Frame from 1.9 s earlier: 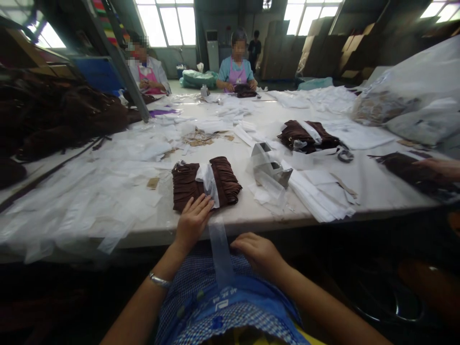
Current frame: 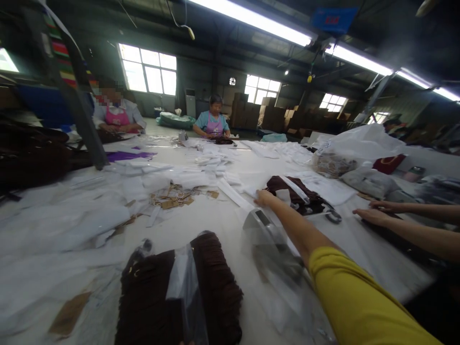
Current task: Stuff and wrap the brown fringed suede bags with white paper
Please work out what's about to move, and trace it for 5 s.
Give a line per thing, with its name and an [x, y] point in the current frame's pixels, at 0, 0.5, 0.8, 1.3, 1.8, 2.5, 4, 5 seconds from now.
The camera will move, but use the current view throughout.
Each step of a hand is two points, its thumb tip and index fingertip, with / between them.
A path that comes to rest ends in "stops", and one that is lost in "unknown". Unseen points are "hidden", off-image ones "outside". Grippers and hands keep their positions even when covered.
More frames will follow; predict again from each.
brown fringed suede bag: [180, 295] [180, 295] [180, 295] [185, 290] [186, 286] [178, 285] [180, 291] [175, 322]
folded white stuffing paper: [254, 195] [250, 167] [248, 242] hidden outside hidden hidden hidden
long white paper wrapping strip: [187, 292] [187, 292] [187, 292] [187, 292] [187, 292] [189, 277] [194, 286] [204, 280]
right hand: [251, 195]/[253, 191] [249, 166]/[248, 167] [253, 232]/[243, 234] outside outside outside outside outside/[191, 341]

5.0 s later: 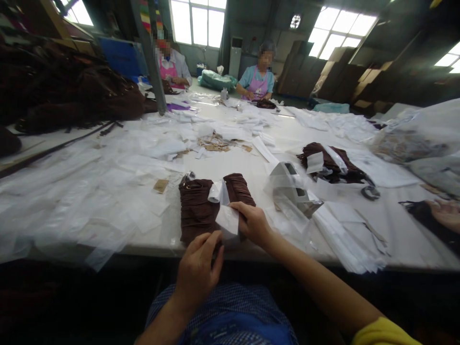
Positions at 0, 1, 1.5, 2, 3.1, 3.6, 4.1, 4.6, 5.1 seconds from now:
brown fringed suede bag: [214, 206] [210, 210] [210, 210] [209, 212] [223, 209] [221, 208] [222, 215] stops
long white paper wrapping strip: [226, 217] [225, 216] [225, 214] [224, 226] [228, 220] [229, 228] [229, 242] [229, 248] [236, 261]
left hand: [220, 250]/[223, 230] [217, 252]/[224, 239] [216, 253]/[225, 238] [206, 231]/[208, 214] [216, 208]/[226, 199] [219, 224]/[232, 213] [223, 226]/[231, 214] [223, 227]/[229, 220] [223, 234]/[231, 230]

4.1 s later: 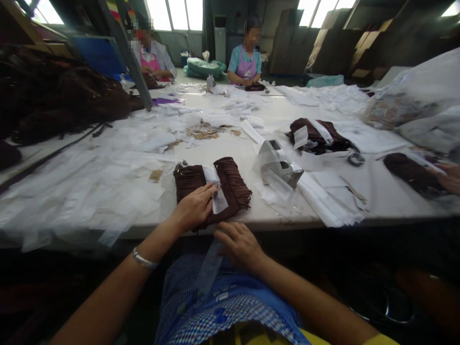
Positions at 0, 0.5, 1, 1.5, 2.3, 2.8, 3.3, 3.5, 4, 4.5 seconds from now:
long white paper wrapping strip: [217, 211] [218, 216] [221, 222] [223, 230] [213, 194] [214, 195] [213, 187] [216, 186] [213, 188] [214, 191]
small piece of clear tape: hidden hidden hidden hidden hidden hidden hidden hidden [293, 167] [299, 176]
left hand: [212, 201]/[219, 190] [212, 201]/[218, 196] [213, 206]/[220, 203] [218, 226]/[220, 212] [211, 222]/[211, 207] [213, 208]/[213, 199] [217, 205]/[223, 189] [217, 205]/[224, 188] [216, 205]/[223, 190] [217, 207]/[222, 191]
right hand: [218, 251]/[213, 235] [229, 248]/[218, 246] [233, 269]/[224, 266] [239, 264]/[228, 263] [214, 188]/[213, 188] [211, 179]/[216, 181] [212, 176]/[217, 178] [218, 173]/[219, 170] [296, 162]/[293, 169] [306, 173]/[303, 174]

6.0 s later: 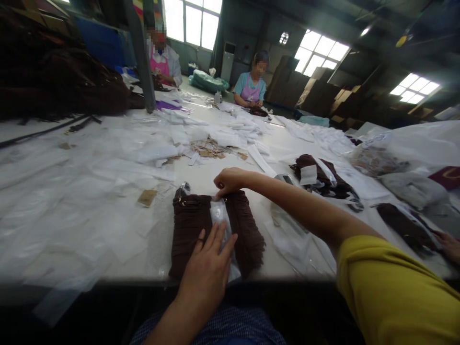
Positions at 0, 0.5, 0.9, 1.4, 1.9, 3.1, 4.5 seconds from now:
brown fringed suede bag: [217, 235] [220, 236] [226, 236] [224, 236] [228, 241] [218, 240] [217, 238]
long white paper wrapping strip: [223, 230] [225, 245] [229, 246] [227, 241] [232, 241] [226, 240] [218, 235]
left hand: [226, 257]/[237, 235] [210, 269]/[206, 243] [203, 269]/[210, 254] [179, 271]/[175, 267] [125, 285]/[136, 287] [200, 203]/[203, 197] [214, 288]/[237, 268]
right hand: [220, 197]/[223, 188] [221, 219]/[211, 208] [224, 240]/[212, 226] [222, 243]/[211, 229] [253, 231]/[240, 223] [241, 227]/[228, 221] [214, 202]/[211, 199]

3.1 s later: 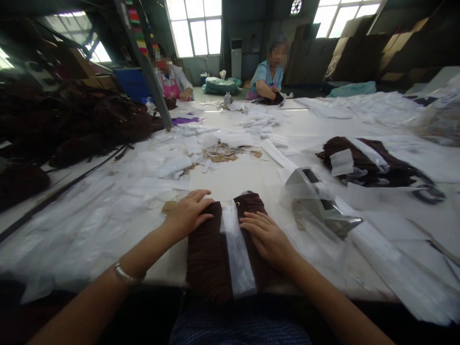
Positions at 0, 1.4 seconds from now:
left hand: [209, 211]/[212, 205] [227, 297]/[248, 278]
right hand: [252, 233]/[238, 228] [223, 208]/[223, 205]

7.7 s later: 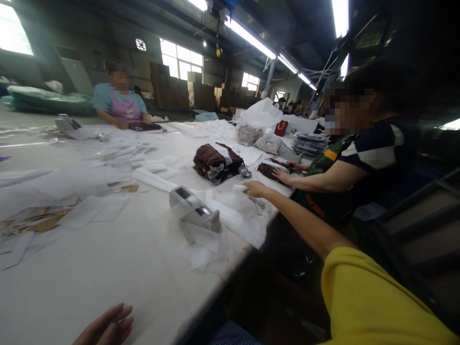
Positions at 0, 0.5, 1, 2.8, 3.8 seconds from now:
thin translucent white sheet: [237, 198] [237, 200] [231, 196] [64, 196] [9, 191]
right hand: [242, 195]/[240, 190] [239, 197]/[240, 194] [235, 186]/[239, 186] [123, 258]/[92, 260] outside

